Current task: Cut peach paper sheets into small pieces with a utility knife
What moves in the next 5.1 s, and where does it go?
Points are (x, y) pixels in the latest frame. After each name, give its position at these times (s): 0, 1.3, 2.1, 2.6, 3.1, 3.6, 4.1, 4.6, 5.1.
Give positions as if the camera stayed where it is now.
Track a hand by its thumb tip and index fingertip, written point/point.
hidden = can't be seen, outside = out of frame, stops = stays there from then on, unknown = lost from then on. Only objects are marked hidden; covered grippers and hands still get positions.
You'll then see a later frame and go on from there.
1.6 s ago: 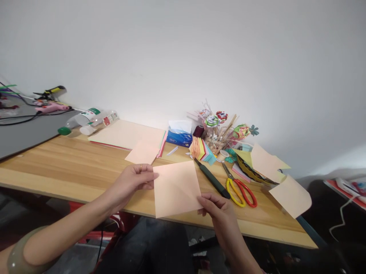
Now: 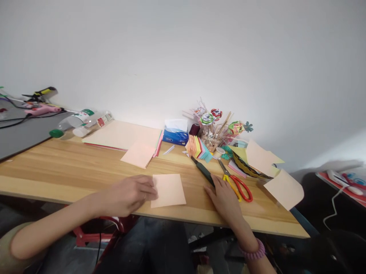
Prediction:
dark green utility knife: (206, 174) (203, 231) (203, 229) (202, 226) (199, 215) (199, 211) (199, 207) (197, 200) (195, 192)
left hand: (149, 196)/(160, 201) (176, 194)/(186, 184) (175, 199)/(186, 185) (175, 199)/(184, 186) unknown
right hand: (209, 184)/(212, 174) (222, 256)/(210, 231) (217, 251)/(208, 225) (217, 252)/(209, 225) (210, 234)/(204, 212) (208, 227)/(202, 208) (208, 224)/(203, 205) (205, 214)/(200, 198) (201, 203)/(197, 188)

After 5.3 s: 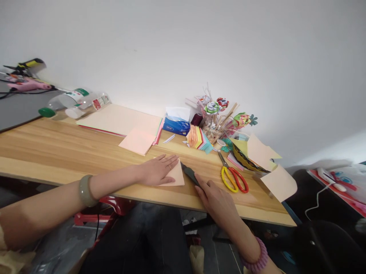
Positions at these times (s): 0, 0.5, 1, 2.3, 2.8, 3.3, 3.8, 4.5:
peach paper sheets: (172, 174) (172, 174) (167, 172) (164, 179) stops
dark green utility knife: (193, 177) (204, 165) (209, 171) stops
left hand: (176, 181)/(179, 162) (176, 174)/(182, 160) (159, 195)/(161, 177) (141, 193)/(153, 186) (140, 191)/(154, 186) (140, 189)/(156, 182) (145, 181)/(154, 180) (151, 179)/(148, 168)
right hand: (199, 188)/(196, 175) (205, 172)/(205, 163) (179, 184)/(174, 177) unknown

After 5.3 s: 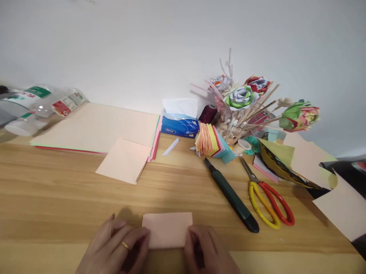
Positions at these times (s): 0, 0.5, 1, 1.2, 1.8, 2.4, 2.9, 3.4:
peach paper sheets: (167, 230) (168, 230) (167, 230) (167, 230) (172, 234) (168, 241) (167, 236) (167, 237)
left hand: (141, 236)/(145, 230) (141, 235)/(147, 229) (141, 232)/(144, 231) (143, 230)/(151, 223) (168, 264)/(177, 247) outside/(161, 255) (119, 268)/(145, 246) (119, 266)/(144, 245)

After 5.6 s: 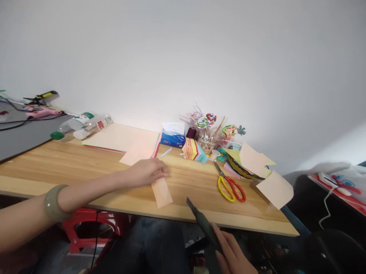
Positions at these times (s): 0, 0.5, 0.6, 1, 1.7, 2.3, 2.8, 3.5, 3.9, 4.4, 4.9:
peach paper sheets: (161, 191) (160, 191) (161, 191) (166, 186) (171, 181) (170, 183) (171, 182) (161, 185) (159, 188) (161, 185) (161, 185)
dark green utility knife: (206, 226) (196, 179) (195, 175) (201, 180) (201, 180) (201, 180) (201, 180) (201, 180) (201, 180) (195, 176) (199, 181)
left hand: (165, 176)/(162, 176) (154, 185)/(154, 177) (155, 184)/(155, 176) (164, 178)/(159, 170) (159, 184)/(166, 165) (161, 187)/(166, 165) (163, 179)/(168, 168) (158, 178)/(156, 179) (158, 180)/(167, 175) (153, 204)/(164, 193) (152, 198)/(165, 191)
right hand: (218, 249)/(210, 222) (202, 187)/(200, 176) (199, 183)/(197, 174) (175, 191)/(175, 171) (182, 183)/(179, 168) (181, 187)/(178, 171) (180, 181)/(174, 183) (176, 195)/(170, 185) (168, 194)/(162, 188) (195, 180)/(199, 170) (203, 191)/(202, 177)

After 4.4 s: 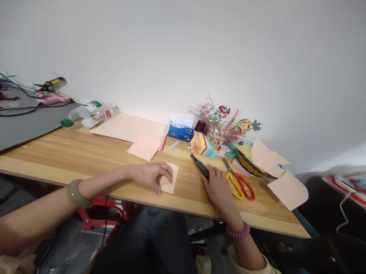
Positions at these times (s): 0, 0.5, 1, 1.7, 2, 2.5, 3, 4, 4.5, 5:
dark green utility knife: (205, 171) (210, 178) (189, 222) (189, 219) (191, 213) (193, 207) (193, 207) (190, 200) (189, 195) (188, 189)
left hand: (161, 196)/(173, 186) (161, 190)/(173, 184) (162, 186)/(171, 184) (166, 188)/(171, 183) (174, 182)/(171, 179) (171, 182)/(177, 174) (171, 182)/(178, 176) (170, 182)/(174, 169) (171, 182)/(172, 165) (171, 182)/(172, 164)
right hand: (204, 175)/(208, 165) (213, 188)/(212, 174) (214, 247)/(194, 224) (213, 247)/(191, 219) (215, 242)/(194, 213) (202, 222)/(194, 204) (208, 226)/(196, 205) (201, 214)/(191, 195) (198, 209)/(189, 191) (195, 201)/(187, 185)

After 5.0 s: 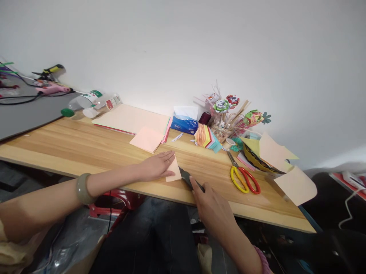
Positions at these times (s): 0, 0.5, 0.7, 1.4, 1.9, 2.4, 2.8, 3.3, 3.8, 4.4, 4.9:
peach paper sheets: (173, 169) (173, 169) (173, 168) (173, 169) (174, 171) (169, 167) (181, 159) (193, 139) (204, 130) (202, 124) (198, 124)
dark green utility knife: (191, 182) (189, 177) (188, 174) (187, 167) (200, 160) stops
left hand: (174, 175)/(175, 157) (173, 174)/(175, 155) (173, 174)/(174, 154) (173, 174)/(174, 152) (174, 173)/(177, 156) (163, 160)/(167, 159) (178, 153)/(178, 153) (165, 135)/(167, 135) (145, 135)/(147, 139) (142, 135)/(145, 140) (137, 132)/(138, 128)
right hand: (199, 194)/(191, 178) (195, 187)/(189, 172) (194, 185)/(189, 170) (192, 177)/(187, 164) (193, 166)/(190, 156) (180, 176)/(179, 170) (194, 165)/(189, 151) (201, 142)/(196, 141) (202, 140)/(208, 136) (196, 136)/(201, 131) (196, 131)/(193, 129)

